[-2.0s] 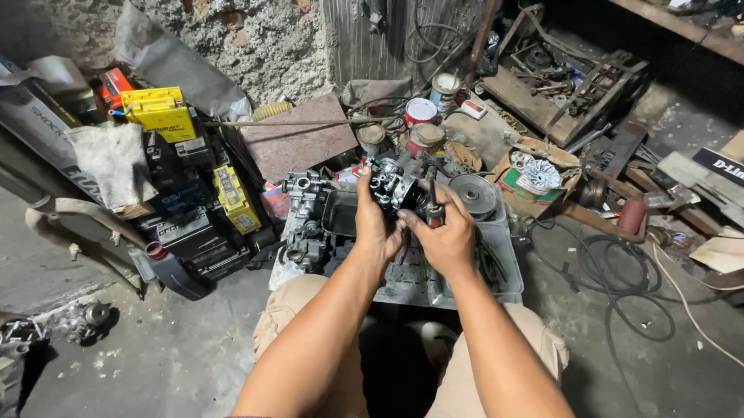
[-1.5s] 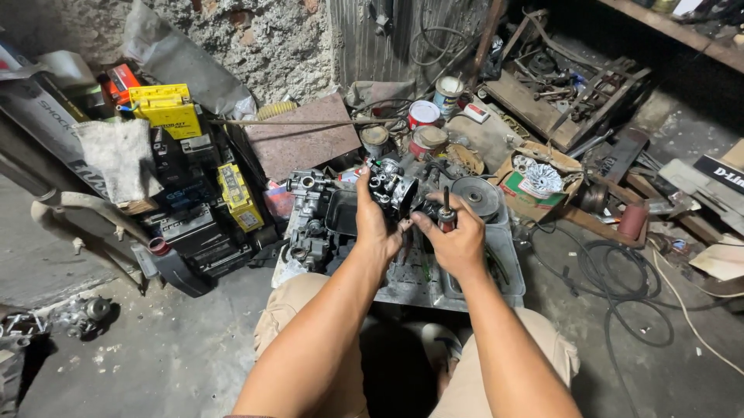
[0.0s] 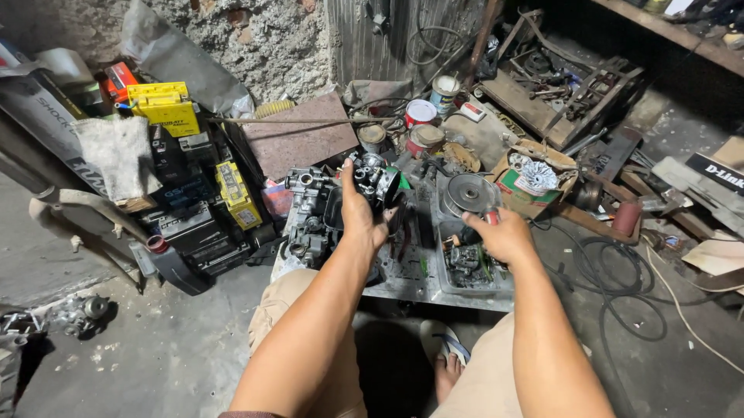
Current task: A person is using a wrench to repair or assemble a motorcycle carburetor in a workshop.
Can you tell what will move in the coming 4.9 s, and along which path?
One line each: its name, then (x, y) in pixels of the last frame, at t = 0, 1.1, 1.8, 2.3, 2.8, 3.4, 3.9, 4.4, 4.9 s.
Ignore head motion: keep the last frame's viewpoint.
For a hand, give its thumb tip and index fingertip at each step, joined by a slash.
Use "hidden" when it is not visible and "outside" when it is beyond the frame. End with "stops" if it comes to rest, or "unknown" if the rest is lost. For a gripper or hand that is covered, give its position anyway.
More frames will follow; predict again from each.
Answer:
metal motorcycle carburetor: (372, 180) (372, 176) (412, 189) (378, 178) (385, 178) (390, 165) (408, 177) stops
red-handled screwdriver: (492, 217) (467, 219) (447, 219) (492, 212) (486, 229) (478, 209) (468, 214) (470, 231) (498, 228)
black intake funnel: (392, 187) (393, 181) (441, 207) hidden hidden (464, 250) stops
left hand: (344, 163)/(369, 175) (343, 154)/(380, 168) (396, 166)/(406, 181) (344, 158)/(376, 170) (358, 148)/(388, 161) (399, 179)/(367, 171) (435, 192)/(391, 163) stops
right hand: (466, 220)/(483, 229) (452, 227)/(465, 227) (430, 207)/(432, 209) (482, 221)/(483, 229) (476, 236)/(488, 243) (468, 209)/(467, 207) (464, 225)/(468, 216) (468, 246)/(475, 231) (492, 234)/(507, 224)

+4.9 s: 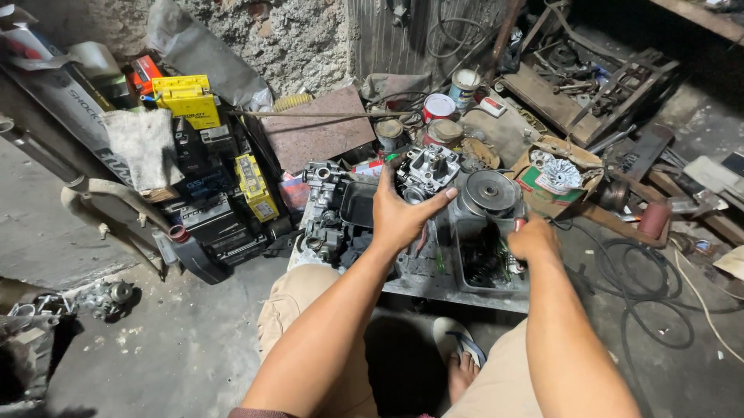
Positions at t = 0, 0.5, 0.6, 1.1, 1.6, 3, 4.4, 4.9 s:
metal motorcycle carburetor: (427, 172) (429, 173) (430, 175) (428, 175) (427, 174) (430, 177) (449, 196) (451, 199)
red-handled screwdriver: (518, 228) (514, 261) (514, 263) (503, 271) stops
left hand: (453, 193)/(408, 156) (455, 194)/(410, 159) (456, 195)/(411, 159) (455, 195)/(410, 160) (455, 195)/(410, 160) (457, 196)/(412, 162) (464, 239)/(433, 179) (449, 244)/(451, 184)
right hand: (512, 234)/(527, 224) (510, 247)/(518, 236) (511, 246)/(520, 234) (504, 246)/(517, 237) (505, 248)/(518, 249) (492, 200)/(494, 200) (457, 209)/(471, 180) (448, 227)/(470, 195)

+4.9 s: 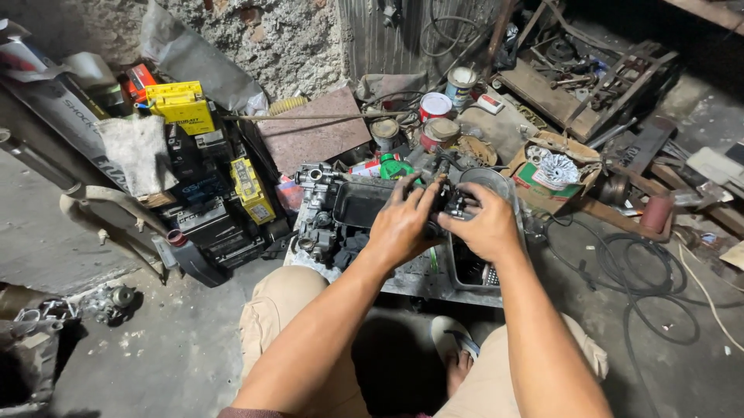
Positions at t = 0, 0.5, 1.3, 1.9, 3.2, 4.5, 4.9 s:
metal motorcycle carburetor: (439, 195) (442, 179) (394, 172) (384, 181) (356, 168) stops
slim grey toothbrush-like tool: hidden hidden hidden hidden (426, 219) (408, 221) (418, 172)
left hand: (439, 240)/(437, 180) (422, 192)/(402, 190) (402, 160)/(361, 177) (374, 151)/(354, 167) (369, 188)/(336, 170) stops
right hand: (438, 223)/(460, 191) (432, 200)/(467, 172) (405, 210)/(437, 180) (416, 180)/(418, 172) (431, 242)/(434, 233) (414, 226)/(419, 223) (431, 189)/(432, 193)

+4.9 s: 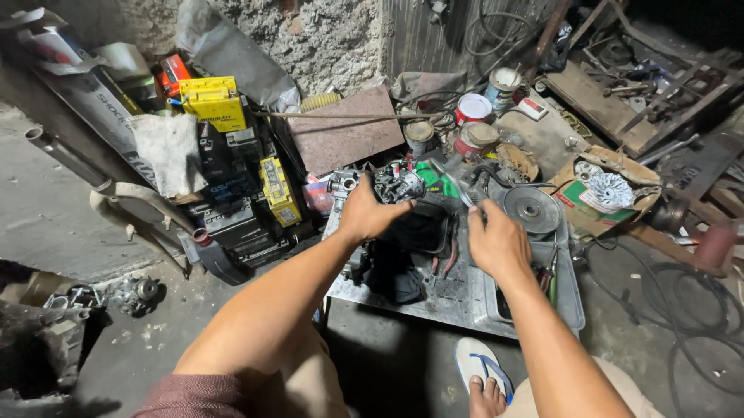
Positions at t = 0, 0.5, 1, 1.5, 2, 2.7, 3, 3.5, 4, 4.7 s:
metal motorcycle carburetor: (396, 186) (399, 183) (399, 186) (400, 185) (396, 182) (396, 182) (382, 177) (379, 174) (387, 178) (398, 188)
slim grey toothbrush-like tool: (460, 192) (442, 195) (439, 195) (444, 195) (437, 191) (441, 195) (431, 197) stops
left hand: (409, 205)/(370, 180) (417, 202)/(372, 172) (418, 210)/(371, 170) (418, 211)/(371, 168) (415, 206)/(367, 169) (413, 202)/(373, 174) (403, 191)/(363, 175) (401, 187)/(359, 174) (407, 192)/(367, 176) (413, 211)/(371, 173)
right hand: (474, 212)/(473, 214) (460, 215)/(465, 209) (453, 217)/(461, 209) (460, 217)/(468, 212) (453, 217)/(461, 209) stops

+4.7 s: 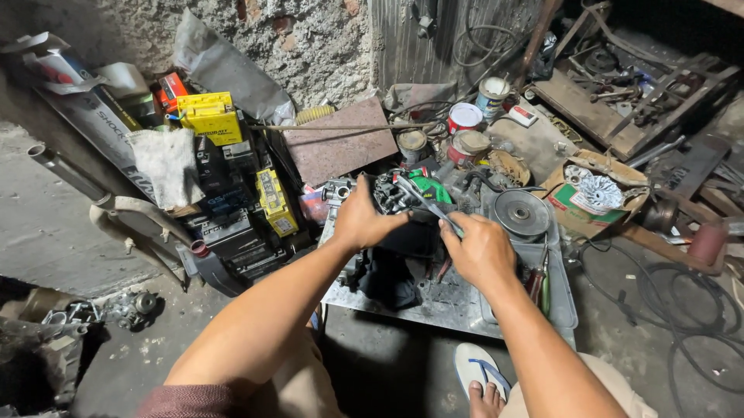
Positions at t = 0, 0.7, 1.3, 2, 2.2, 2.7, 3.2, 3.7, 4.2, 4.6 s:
metal motorcycle carburetor: (392, 196) (392, 197) (397, 199) (390, 197) (390, 197) (392, 197) (392, 199) (393, 200) (393, 198) (375, 186)
slim grey toothbrush-like tool: (427, 203) (433, 203) (443, 193) (431, 202) (428, 205) stops
left hand: (406, 218)/(365, 182) (408, 217)/(372, 187) (410, 223)/(374, 190) (404, 218)/(371, 191) (405, 217)/(370, 189) (406, 219)/(367, 188) (409, 222)/(367, 188) (411, 225)/(369, 187) (410, 226)/(370, 185) (396, 203)/(352, 178)
right hand: (445, 225)/(451, 218) (450, 221)/(458, 214) (457, 215)/(464, 207) (449, 218)/(455, 211) (446, 222)/(455, 215) (445, 224)/(454, 219) stops

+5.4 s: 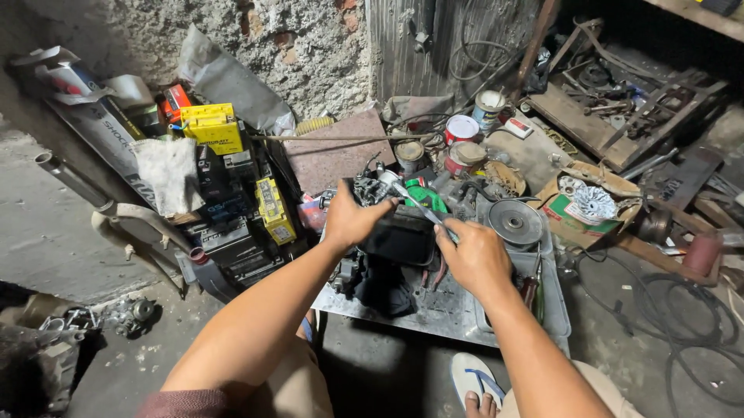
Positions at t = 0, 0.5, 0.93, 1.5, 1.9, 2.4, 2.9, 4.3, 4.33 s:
metal motorcycle carburetor: (371, 189) (373, 189) (384, 199) stops
left hand: (392, 202)/(354, 189) (394, 202)/(357, 188) (404, 216)/(366, 190) (404, 209)/(364, 188) (402, 215)/(366, 190) (401, 212)/(362, 189) (404, 213)/(364, 188) (400, 218)/(354, 184) (403, 220)/(356, 184)

